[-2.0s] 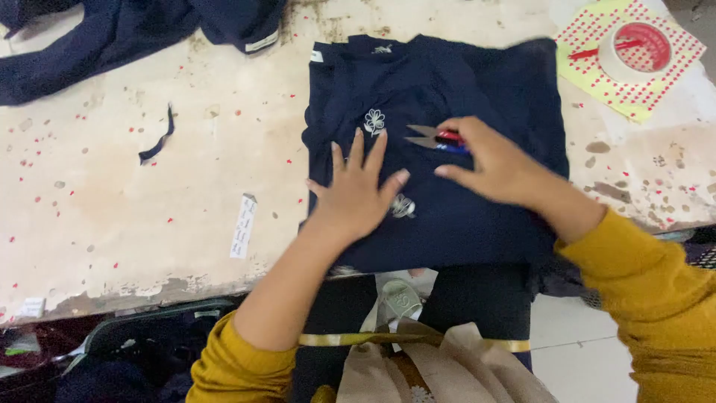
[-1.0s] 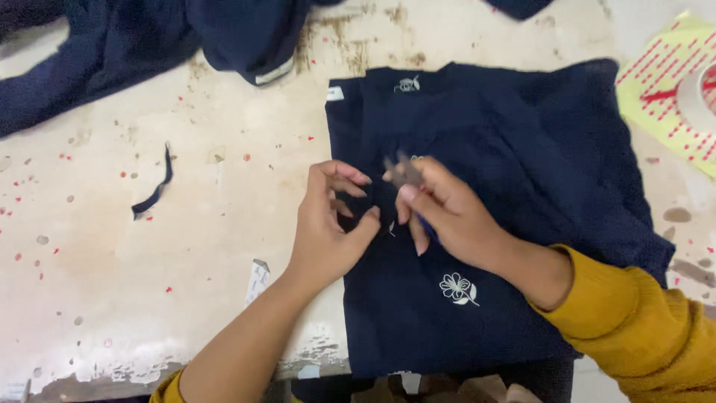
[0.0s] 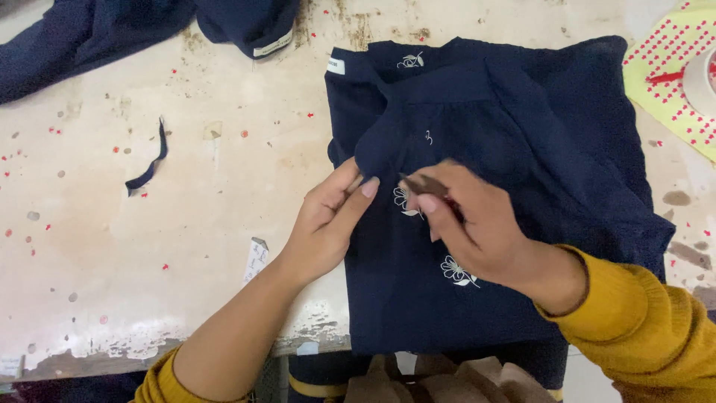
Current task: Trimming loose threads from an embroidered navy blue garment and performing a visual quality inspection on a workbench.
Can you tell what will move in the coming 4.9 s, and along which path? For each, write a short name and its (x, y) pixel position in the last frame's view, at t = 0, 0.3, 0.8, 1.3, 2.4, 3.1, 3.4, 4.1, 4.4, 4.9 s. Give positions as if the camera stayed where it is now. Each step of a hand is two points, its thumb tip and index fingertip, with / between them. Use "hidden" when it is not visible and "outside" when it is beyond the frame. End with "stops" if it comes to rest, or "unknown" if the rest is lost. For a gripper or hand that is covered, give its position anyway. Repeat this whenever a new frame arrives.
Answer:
red and blue thread snips: (431, 193) (411, 193) (411, 196) (411, 197) (413, 197) (437, 175) (429, 184) (422, 188) (490, 132) (473, 182)
left hand: (373, 184)/(396, 155) (371, 189)/(395, 199) (375, 194)/(399, 158) (375, 196)/(399, 166) (376, 197)/(403, 176) (361, 182)/(376, 202) (367, 192)/(397, 186) (375, 191)/(349, 223) (373, 190)/(347, 221) (381, 199)/(398, 200)
right hand: (427, 199)/(407, 185) (409, 206)/(395, 195) (408, 209)/(397, 197) (409, 209)/(397, 200) (410, 208)/(396, 199) (434, 182)/(416, 180) (426, 195)/(418, 192) (421, 197)/(411, 193) (487, 139)/(470, 149) (419, 184)/(423, 157)

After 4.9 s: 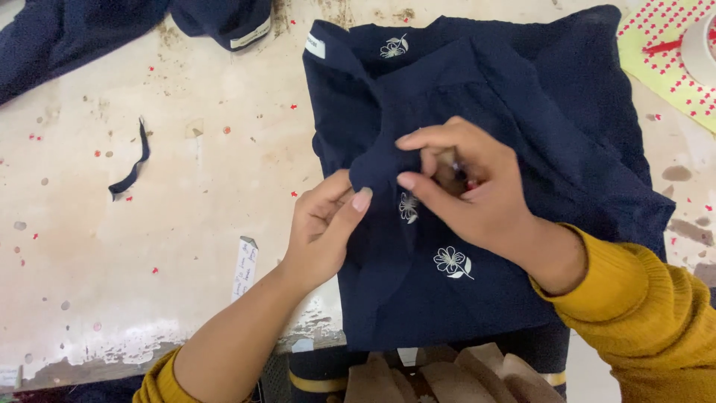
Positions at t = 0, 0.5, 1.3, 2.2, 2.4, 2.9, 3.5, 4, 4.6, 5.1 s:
red and blue thread snips: (456, 171) (426, 210) (399, 202) (398, 188) (396, 190) (403, 183) (398, 192) (417, 158) (415, 162) (421, 159)
left hand: (364, 194)/(382, 193) (368, 189)/(365, 221) (342, 170)/(349, 123) (339, 180)/(334, 120) (339, 180)/(333, 121) (344, 181)/(339, 126) (346, 165)/(358, 142) (350, 172)/(363, 148) (355, 177)/(365, 152) (362, 178)/(372, 147)
right hand: (402, 176)/(403, 148) (396, 187)/(395, 194) (395, 209)/(371, 178) (401, 197)/(396, 199) (399, 200)/(394, 201) (407, 188)/(392, 202) (394, 200)/(367, 162) (415, 164)/(406, 168) (418, 166)/(417, 183) (427, 149)/(406, 172)

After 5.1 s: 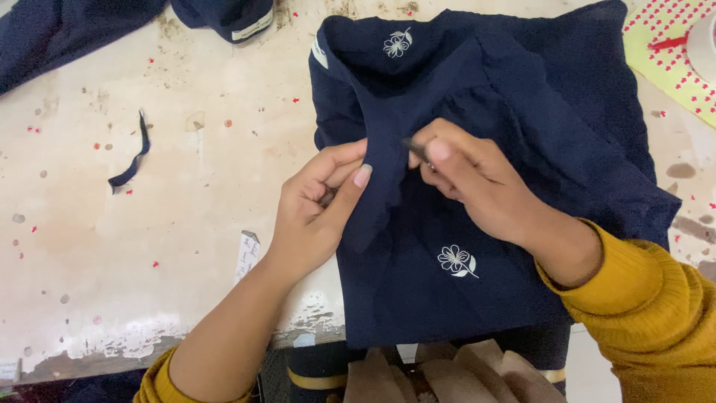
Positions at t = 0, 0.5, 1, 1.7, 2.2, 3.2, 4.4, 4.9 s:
red and blue thread snips: (427, 156) (429, 227) (406, 267) (438, 172) (403, 209) (403, 203) (485, 123) (444, 186)
left hand: (367, 174)/(377, 143) (366, 175)/(374, 136) (372, 176)/(378, 146) (339, 204)/(356, 128) (344, 165)/(308, 208) (351, 174)/(315, 212) (347, 174)/(313, 212) (360, 190)/(367, 184)
right hand: (434, 145)/(411, 169) (382, 211)/(386, 212) (402, 268)/(380, 273) (401, 164)/(386, 131) (400, 221)/(388, 217) (399, 213)/(404, 211) (491, 119)/(472, 165) (405, 179)/(406, 177)

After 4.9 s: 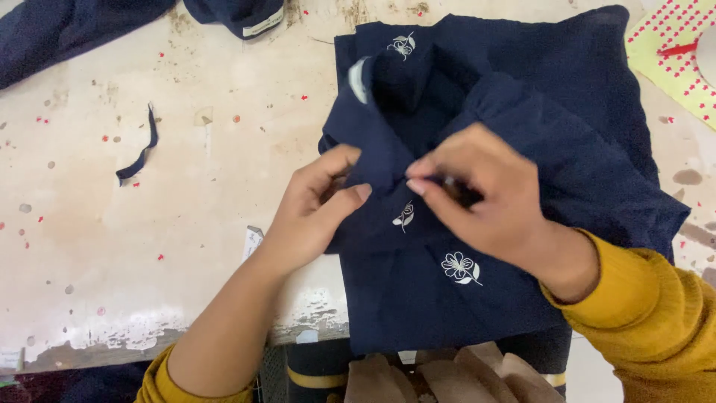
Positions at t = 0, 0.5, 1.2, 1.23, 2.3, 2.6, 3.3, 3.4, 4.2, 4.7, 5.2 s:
navy garment with white embroidered flowers: (477, 185) (479, 186) (478, 185) (478, 185) (480, 187) (479, 186) (482, 185) (481, 185) (489, 189) (540, 200) (486, 191)
red and blue thread snips: (453, 185) (436, 195) (424, 199) (424, 199) (428, 185) (460, 168) (459, 217) (454, 239) (506, 136) outside (542, 37)
left hand: (369, 186)/(376, 180) (348, 152)/(323, 192) (368, 170)/(337, 210) (368, 170)/(336, 211) (383, 186)/(363, 202) (379, 178)/(359, 201) (377, 176)/(362, 200) (384, 180)/(371, 201) (356, 181)/(344, 195) (336, 35)/(322, 85) (425, 141)/(378, 150)
right hand: (414, 176)/(415, 175) (420, 199)/(415, 212) (412, 206)/(423, 211) (412, 205)/(423, 211) (425, 181)/(418, 202) (450, 174)/(423, 165) (399, 214)/(398, 210) (402, 222)/(395, 217) (446, 124)/(433, 97) outside (510, 41)/outside

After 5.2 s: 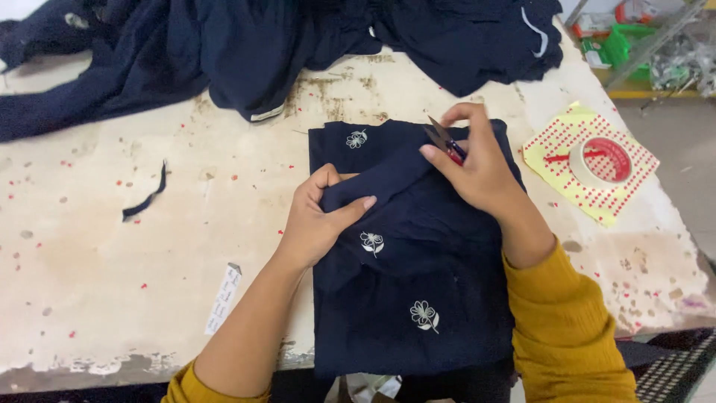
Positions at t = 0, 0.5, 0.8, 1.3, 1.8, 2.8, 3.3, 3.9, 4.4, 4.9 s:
red and blue thread snips: (449, 144) (397, 199) (392, 204) (396, 204) (400, 207) (408, 197) (410, 195) (411, 204) (438, 190) (427, 213)
left hand: (373, 202)/(340, 204) (365, 196)/(333, 201) (364, 199)/(336, 203) (341, 183)/(337, 184) (350, 187)/(345, 187) (345, 190)/(335, 188) (342, 190)/(338, 189) (347, 193)/(344, 181) (352, 195)/(352, 168) (355, 192)/(359, 158)
right hand: (430, 145)/(449, 116) (389, 201)/(389, 216) (387, 206)/(385, 213) (392, 202)/(389, 213) (403, 197)/(389, 214) (398, 195)/(390, 214) (398, 194)/(395, 210) (415, 187)/(393, 201) (446, 167)/(418, 175) (385, 202)/(386, 196)

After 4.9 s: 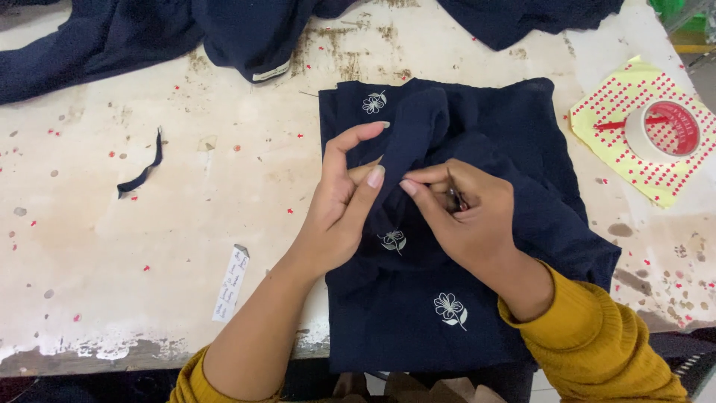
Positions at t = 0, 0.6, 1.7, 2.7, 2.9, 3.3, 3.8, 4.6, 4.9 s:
red and blue thread snips: (456, 198) (415, 263) (429, 192) (429, 199) (430, 199) (499, 179) (432, 195) (437, 198) (442, 190)
left hand: (371, 173)/(376, 131) (361, 164)/(364, 128) (368, 173)/(386, 179) (364, 172)/(397, 186) (366, 173)/(399, 183) (358, 165)/(391, 150) (350, 167)/(338, 189) (356, 171)/(348, 194) (360, 166)/(352, 195)
right hand: (406, 183)/(407, 177) (368, 252)/(364, 262) (420, 194)/(397, 212) (418, 199)/(402, 226) (421, 198)/(403, 222) (508, 141)/(486, 148) (434, 192)/(414, 196) (445, 189)/(417, 196) (452, 165)/(423, 189)

